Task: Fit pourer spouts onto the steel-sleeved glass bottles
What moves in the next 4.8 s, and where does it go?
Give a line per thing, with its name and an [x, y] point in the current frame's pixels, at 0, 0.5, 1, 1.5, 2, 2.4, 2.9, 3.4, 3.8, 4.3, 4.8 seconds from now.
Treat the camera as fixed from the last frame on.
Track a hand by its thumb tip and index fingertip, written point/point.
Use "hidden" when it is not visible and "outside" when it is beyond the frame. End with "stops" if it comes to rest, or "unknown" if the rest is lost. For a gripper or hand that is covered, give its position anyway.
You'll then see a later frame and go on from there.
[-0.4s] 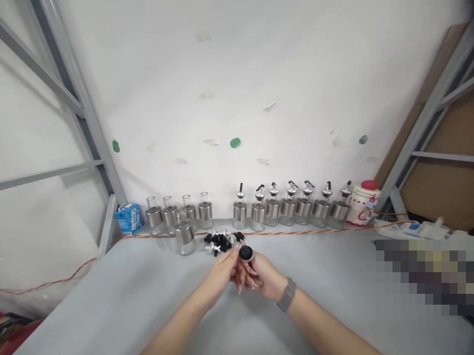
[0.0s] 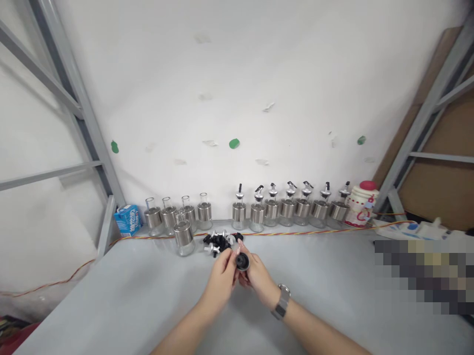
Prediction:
black and silver pourer spout: [242, 260] [240, 263] [236, 255] [236, 256] [212, 244] [209, 244] [206, 245] [204, 243] [199, 240] stops
black and silver pourer spout: [236, 238] [236, 238] [236, 238] [236, 238] [236, 238] [236, 238] [236, 238] [232, 241] [232, 243] [232, 246] [232, 248]
left hand: [238, 251]/[238, 266] [231, 244]/[241, 257] [234, 247]/[235, 259] [233, 249]/[232, 259] [213, 234]/[213, 236] [209, 234]/[208, 236] [207, 234]/[206, 237] [207, 234]/[207, 238] [207, 233]/[208, 236] [206, 233]/[208, 238] [201, 231]/[206, 236]
right hand: [241, 242]/[242, 275] [243, 243]/[245, 259] [244, 244]/[243, 254] [239, 248]/[237, 259] [246, 245]/[240, 238] [238, 251]/[231, 245] [230, 260]/[221, 255] [234, 255]/[232, 255] [220, 248]/[218, 247] [225, 247]/[221, 248] [235, 230]/[227, 226]

